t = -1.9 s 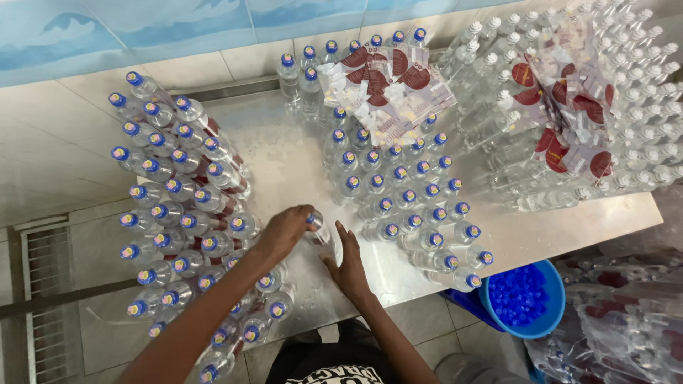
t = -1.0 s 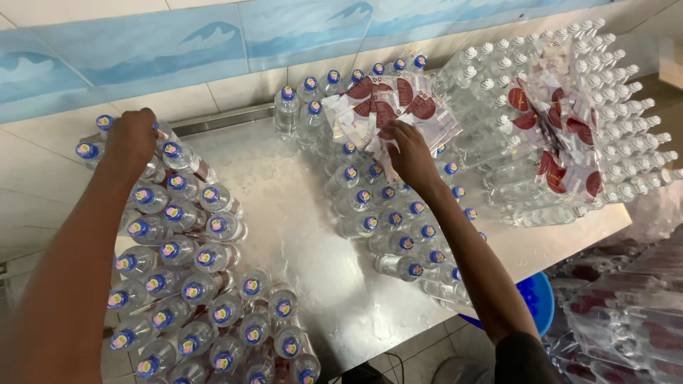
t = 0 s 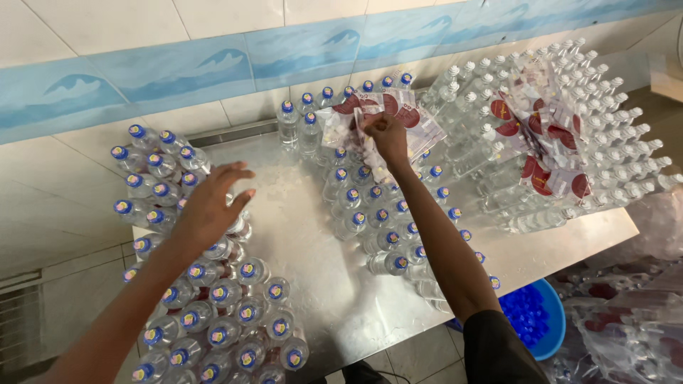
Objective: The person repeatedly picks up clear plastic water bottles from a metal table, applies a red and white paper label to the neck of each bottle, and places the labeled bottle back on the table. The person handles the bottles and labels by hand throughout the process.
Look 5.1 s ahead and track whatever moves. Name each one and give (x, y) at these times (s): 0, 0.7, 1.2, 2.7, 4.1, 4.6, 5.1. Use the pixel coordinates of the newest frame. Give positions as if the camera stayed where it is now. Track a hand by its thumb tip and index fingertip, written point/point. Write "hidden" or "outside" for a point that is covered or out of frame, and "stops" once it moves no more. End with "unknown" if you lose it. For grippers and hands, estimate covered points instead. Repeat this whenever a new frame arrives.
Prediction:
clear water bottle with blue cap: (350, 223) (350, 235) (344, 245) (345, 295) stops
red and white sleeve label: (369, 125) (356, 326) (321, 352) (357, 311) (349, 294) (347, 298) hidden
left hand: (251, 195)/(253, 175) (339, 308)/(340, 291) (314, 335)/(317, 324) (327, 304)/(334, 302) (339, 319)/(330, 291) (352, 310)/(331, 286) (358, 297)/(343, 273)
right hand: (363, 129)/(366, 124) (350, 234)/(355, 244) (348, 246)/(352, 237) (375, 310)/(365, 292) (343, 309)/(355, 269) (337, 303)/(346, 278) (334, 302)/(344, 276)

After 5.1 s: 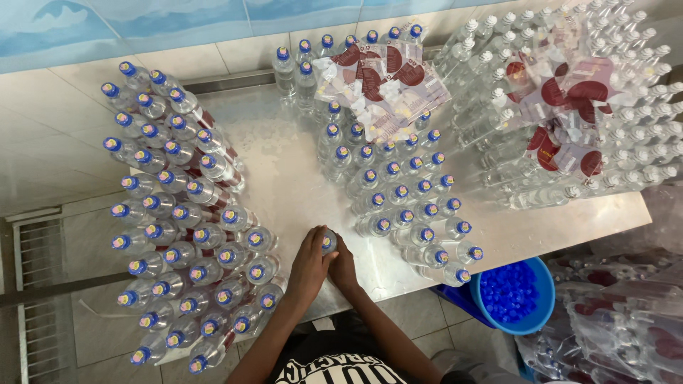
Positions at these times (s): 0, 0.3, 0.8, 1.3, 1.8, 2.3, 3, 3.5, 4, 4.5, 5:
clear water bottle with blue cap: (327, 244) (326, 242) (320, 247) (320, 247) (320, 247) (320, 247) (320, 247) (320, 245) (300, 212) (201, 84) (194, 84)
red and white sleeve label: hidden hidden hidden hidden hidden hidden hidden (318, 248) (302, 224) (209, 99) (205, 98)
left hand: (337, 251)/(325, 226) (333, 247)/(324, 228) (281, 248)/(290, 273) (250, 260)/(277, 227) (243, 272)/(309, 249) (241, 267)/(308, 247) (285, 271)/(318, 257) (250, 264)/(280, 245) (216, 271)/(252, 256) (194, 304)/(228, 287) (203, 287)/(237, 277)
right hand: (317, 254)/(330, 232) (316, 254)/(328, 231) (313, 291)/(318, 253) (307, 284)/(314, 255) (302, 289)/(288, 254) (302, 284)/(285, 254) (300, 322)/(260, 293) (317, 254)/(327, 228) (297, 201)/(306, 194) (192, 77)/(196, 65) (269, 93)/(255, 85)

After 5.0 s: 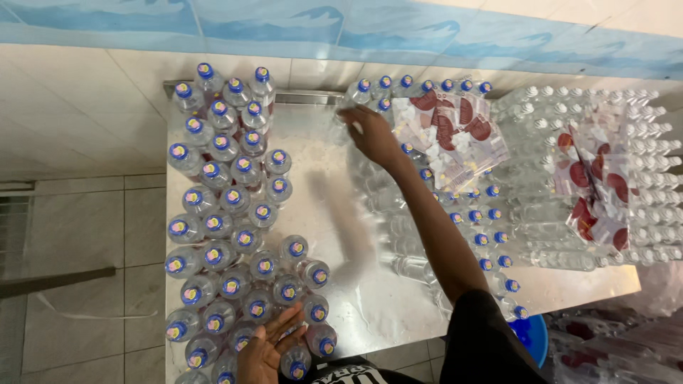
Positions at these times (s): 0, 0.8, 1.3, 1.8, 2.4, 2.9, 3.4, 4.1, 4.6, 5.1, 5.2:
clear water bottle with blue cap: (429, 276) (429, 276) (436, 280) (398, 286) (389, 297) (389, 297) (389, 297) (396, 295) (382, 291) stops
red and white sleeve label: hidden (454, 198) (377, 291) (366, 302) (382, 335) (378, 322) (402, 314) (393, 294) (380, 296) (374, 284) (373, 282)
left hand: (260, 323)/(289, 312) (362, 336)/(376, 322) (378, 290)/(374, 283) (384, 341)/(372, 308) (374, 338)/(376, 326) (393, 324)/(379, 300) (406, 337)/(400, 299) (381, 312)/(383, 288) (368, 306)/(367, 280) (390, 298)/(389, 278) (391, 298)/(390, 278)
right hand: (352, 124)/(338, 114) (469, 208)/(466, 202) (436, 287)/(447, 271) (395, 290)/(403, 282) (433, 327)/(423, 298) (405, 331)/(402, 310) (415, 323)/(416, 307) (403, 303)/(397, 284) (369, 302)/(385, 274) (367, 299)/(377, 277) (367, 299)/(378, 276)

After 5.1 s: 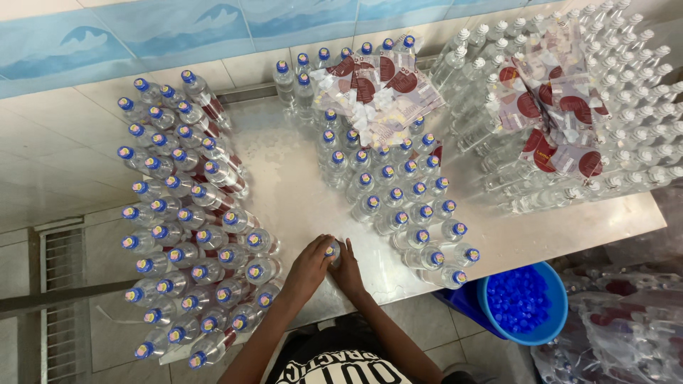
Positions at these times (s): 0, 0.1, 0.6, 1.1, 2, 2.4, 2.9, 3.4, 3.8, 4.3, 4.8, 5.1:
clear water bottle with blue cap: (331, 253) (331, 252) (313, 227) (225, 132) (216, 130) stops
clear water bottle with blue cap: (334, 167) (334, 167) (334, 167) (334, 167) (334, 167) (334, 167) (334, 167) (332, 168) (325, 214) (329, 240) (328, 238) (327, 248)
red and white sleeve label: (324, 247) (323, 245) (318, 235) (233, 144) stops
red and white sleeve label: hidden hidden hidden hidden (385, 127) (388, 126) (334, 217) (293, 258) (283, 249) (298, 239) (320, 243) (326, 255)
left hand: (334, 256)/(333, 238) (335, 256)/(334, 238) (306, 227)/(310, 214) (222, 129)/(222, 119) (248, 151)/(243, 125) (284, 244)/(288, 223) (319, 251)/(283, 202) (286, 245)/(283, 244) (280, 237)/(280, 235) (304, 233)/(292, 226) (340, 254)/(314, 219) (342, 264)/(322, 227)
right hand: (323, 263)/(332, 241) (323, 263)/(332, 241) (323, 261)/(339, 227) (391, 141)/(379, 123) (388, 121)/(386, 114) (395, 125)/(393, 115) (346, 214)/(331, 216) (330, 162)/(337, 157) (321, 213)/(329, 202) (327, 250)/(327, 235) (329, 247)/(331, 231) (339, 253)/(330, 230)

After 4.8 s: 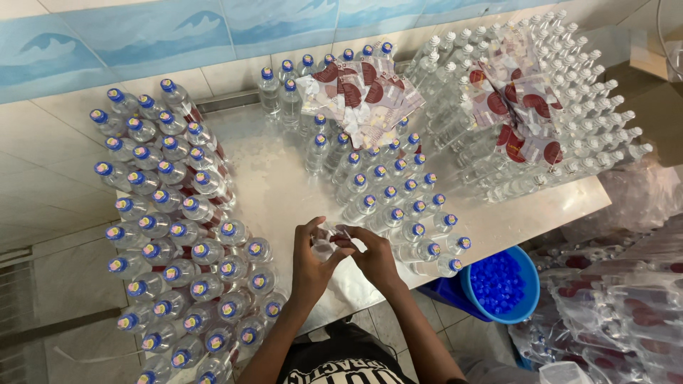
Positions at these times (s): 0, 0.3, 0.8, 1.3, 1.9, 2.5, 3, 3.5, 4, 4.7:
clear water bottle with blue cap: (336, 237) (335, 247) (337, 241) (337, 240) (334, 242) (334, 243) (269, 180) (226, 122) (212, 115) (206, 113)
red and white sleeve label: (330, 242) (335, 253) (338, 244) (336, 246) hidden hidden (270, 190) (229, 131) (220, 128) (218, 126)
red and white sleeve label: hidden hidden hidden hidden hidden hidden hidden hidden (372, 121) (313, 238)
left hand: (352, 250)/(322, 219) (352, 261)/(329, 226) (346, 255)/(329, 220) (328, 257)/(322, 223) (339, 247)/(337, 222) (339, 249)/(337, 231) (269, 179)/(270, 165) (221, 111)/(209, 101) (207, 113)/(198, 101) (305, 228)/(305, 212)
right hand: (337, 245)/(339, 229) (347, 251)/(337, 228) (355, 251)/(342, 220) (334, 259)/(342, 224) (323, 257)/(338, 232) (319, 257)/(333, 234) (325, 219)/(328, 189) (374, 115)/(364, 95) (381, 114)/(373, 107) (324, 150)/(326, 144)

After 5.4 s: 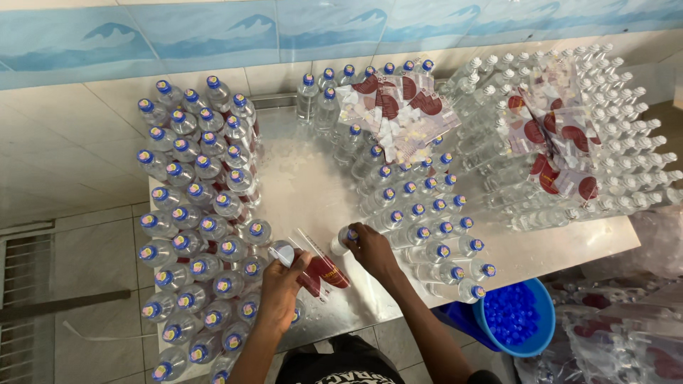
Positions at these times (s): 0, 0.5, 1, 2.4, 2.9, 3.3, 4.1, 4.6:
clear water bottle with blue cap: (344, 241) (351, 243) (354, 246) (352, 246) (349, 244) (283, 202) (262, 205) (263, 210)
red and white sleeve label: (314, 267) (336, 247) (357, 253) hidden (352, 253) (285, 212) (269, 215) (272, 220)
left hand: (307, 255)/(306, 257) (341, 239)/(322, 232) (340, 249)/(338, 239) (354, 251)/(356, 232) (348, 248)/(349, 232) (282, 202)/(276, 189) (260, 210)/(257, 192) (308, 258)/(308, 237)
right hand: (345, 241)/(351, 230) (354, 254)/(358, 228) (372, 259)/(369, 238) (338, 257)/(348, 237) (335, 261)/(353, 231) (371, 204)/(374, 182) (396, 144)/(403, 122) (402, 140)/(405, 132)

